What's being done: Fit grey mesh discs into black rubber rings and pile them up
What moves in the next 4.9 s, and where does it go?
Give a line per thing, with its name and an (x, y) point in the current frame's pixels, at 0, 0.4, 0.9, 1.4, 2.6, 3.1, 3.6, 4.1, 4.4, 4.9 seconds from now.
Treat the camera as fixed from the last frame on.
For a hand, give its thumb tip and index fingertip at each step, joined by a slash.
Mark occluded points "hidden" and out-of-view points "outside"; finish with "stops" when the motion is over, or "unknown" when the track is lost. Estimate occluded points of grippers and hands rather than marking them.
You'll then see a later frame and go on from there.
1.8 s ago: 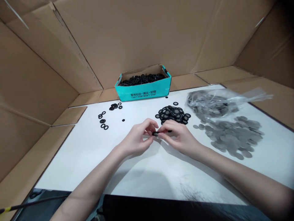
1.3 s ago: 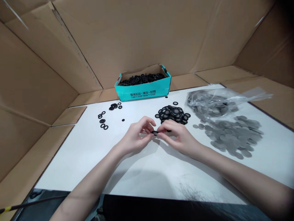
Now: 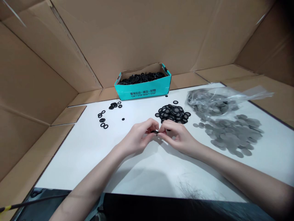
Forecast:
left hand: (154, 134)/(156, 133) (154, 134)/(155, 131) (156, 132)/(155, 130) (154, 135)/(156, 130) (154, 135)/(155, 132) (155, 134)/(154, 133) (162, 139)/(158, 127) (164, 137)/(161, 127) (163, 136)/(162, 126) (162, 135)/(163, 126)

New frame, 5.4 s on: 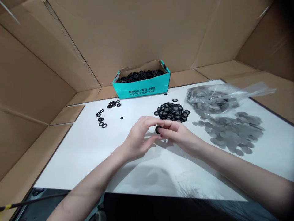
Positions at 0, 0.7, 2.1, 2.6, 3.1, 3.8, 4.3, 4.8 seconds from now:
black rubber ring with mesh insert: (158, 130) (158, 131) (175, 109) hidden hidden hidden hidden hidden
grey mesh disc: hidden hidden hidden hidden hidden (219, 118) (224, 115) (177, 113)
small black rubber disc: (122, 118) (122, 118) (122, 118) (122, 118) (122, 118) (124, 112) (127, 114) (127, 114)
left hand: (160, 135)/(164, 124) (158, 135)/(163, 123) (132, 113)/(134, 104) (120, 117)/(119, 113) (121, 118)/(121, 118) (116, 111)/(117, 110) (106, 125)/(105, 123) (105, 128)/(105, 125)
right hand: (155, 130)/(156, 132) (156, 133)/(155, 133) (174, 107)/(173, 109) (196, 105)/(196, 111) (217, 122)/(217, 120) (219, 120)/(218, 120) (223, 119)/(224, 118) (179, 112)/(180, 113)

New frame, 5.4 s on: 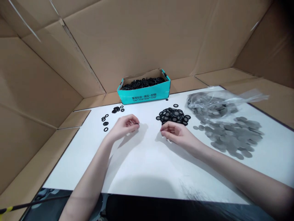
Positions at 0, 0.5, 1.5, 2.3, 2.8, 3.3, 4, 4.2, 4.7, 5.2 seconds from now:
black rubber ring: (137, 125) (160, 135) (161, 139) (159, 135) stops
left hand: (139, 127)/(137, 125) (162, 139)/(157, 133) (163, 138)/(161, 135) (158, 136)/(158, 132) (157, 138)/(157, 136) (158, 138)/(157, 135) (157, 136)/(158, 131) (159, 136)/(160, 132) (160, 135)/(160, 132) (159, 137)/(160, 136)
right hand: (160, 132)/(161, 132) (161, 133)/(162, 135) (160, 135)/(164, 143) (163, 136)/(164, 141) (163, 136)/(165, 142) (163, 137)/(166, 142) (163, 135)/(162, 138) (163, 135)/(162, 137) (162, 135)/(162, 139) (161, 137)/(165, 142)

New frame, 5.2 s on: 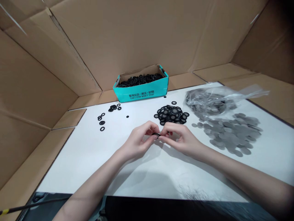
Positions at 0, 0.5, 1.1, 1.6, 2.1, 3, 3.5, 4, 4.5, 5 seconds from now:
left hand: (157, 136)/(158, 136) (156, 138)/(159, 137) (158, 136)/(159, 133) (157, 136)/(157, 134) (155, 137)/(157, 134) (155, 139)/(155, 138) (156, 137)/(153, 137) (153, 139)/(152, 140) stops

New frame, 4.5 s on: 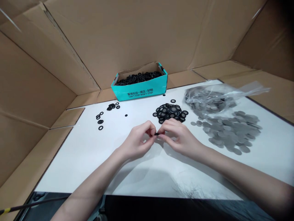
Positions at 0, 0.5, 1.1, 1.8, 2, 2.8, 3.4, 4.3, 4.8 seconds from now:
black rubber ring: (157, 134) (158, 134) (157, 133) (158, 132) (158, 134) (159, 133) (159, 132) (174, 107) (173, 110)
grey mesh disc: (157, 134) (158, 134) (157, 133) (158, 132) (158, 134) (159, 133) (159, 132) (174, 107) (173, 110)
left hand: (154, 137)/(152, 137) (152, 138)/(153, 138) (155, 135)/(151, 137) (161, 140)/(158, 123) (163, 142)/(158, 123) (162, 138)/(163, 125) (162, 137)/(163, 125) (142, 122)/(142, 110) (129, 114)/(133, 110)
right hand: (159, 134)/(161, 138) (161, 134)/(163, 139) (160, 135)/(165, 140) (159, 132)/(162, 139) (160, 131)/(161, 139) (157, 133)/(160, 136) (157, 132)/(160, 136) (174, 108)/(177, 107) (179, 105)/(179, 110)

